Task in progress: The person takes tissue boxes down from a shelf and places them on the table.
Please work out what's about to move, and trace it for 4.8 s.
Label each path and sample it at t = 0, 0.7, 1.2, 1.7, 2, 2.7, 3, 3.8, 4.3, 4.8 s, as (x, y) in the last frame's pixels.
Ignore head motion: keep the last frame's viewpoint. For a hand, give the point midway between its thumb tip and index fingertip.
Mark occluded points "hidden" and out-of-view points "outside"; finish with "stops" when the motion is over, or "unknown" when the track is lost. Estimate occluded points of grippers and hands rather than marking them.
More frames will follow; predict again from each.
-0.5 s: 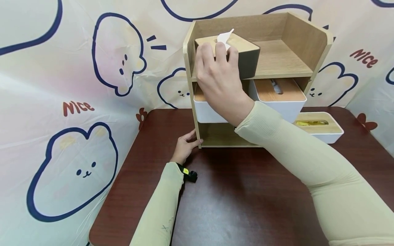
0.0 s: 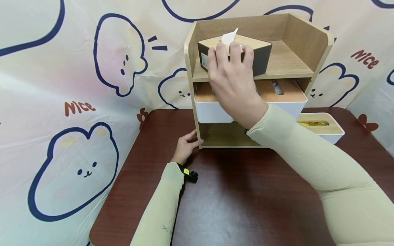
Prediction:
black tissue box with wooden lid: (235, 55) (244, 54) (250, 52) (254, 52) (256, 51) (257, 51) (259, 50) (266, 51) (268, 51) (274, 53)
right hand: (212, 54) (237, 49) (257, 49) (267, 47) (270, 45) (262, 41) (263, 42) (279, 49) (281, 51) (289, 54)

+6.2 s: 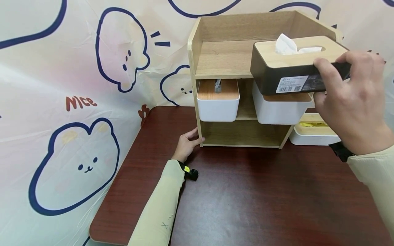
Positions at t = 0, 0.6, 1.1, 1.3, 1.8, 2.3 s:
black tissue box with wooden lid: (300, 64) (307, 69) (310, 74) (313, 76) (324, 80) (336, 85)
right hand: (321, 68) (329, 76) (332, 82) (334, 84) (345, 89) (356, 94)

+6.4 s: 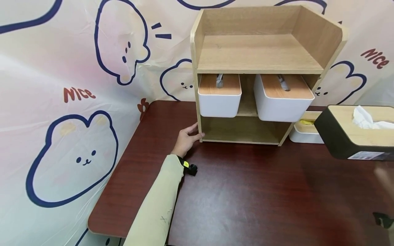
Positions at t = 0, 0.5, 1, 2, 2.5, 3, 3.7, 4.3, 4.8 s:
black tissue box with wooden lid: hidden hidden (356, 138) hidden hidden hidden (331, 152) (328, 153) (326, 153)

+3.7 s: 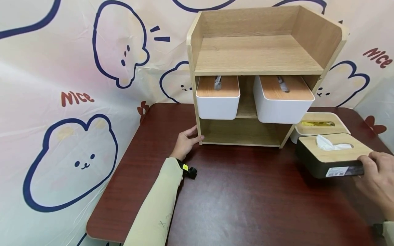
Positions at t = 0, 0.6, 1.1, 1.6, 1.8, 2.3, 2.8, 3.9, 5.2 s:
black tissue box with wooden lid: (333, 154) (330, 155) (328, 155) (327, 156) (327, 156) (326, 157) (325, 158) stops
right hand: (357, 161) (353, 160) (352, 160) (351, 160) (350, 161) (349, 161) (347, 162) (345, 168) (340, 176)

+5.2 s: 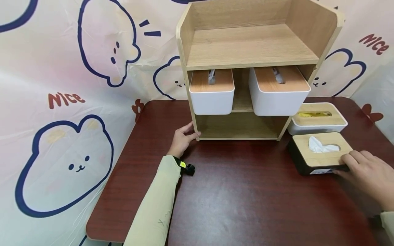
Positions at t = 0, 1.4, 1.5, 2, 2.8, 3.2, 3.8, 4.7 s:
right hand: (337, 167) (337, 170) (337, 170) (333, 170) (331, 137) (324, 109) (320, 59) (298, 96)

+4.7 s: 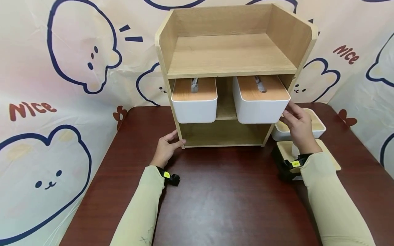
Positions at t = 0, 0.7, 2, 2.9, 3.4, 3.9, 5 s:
left hand: (179, 134) (179, 135) (177, 145) (205, 148) (223, 132) (238, 122) (287, 112)
right hand: (279, 103) (274, 107) stops

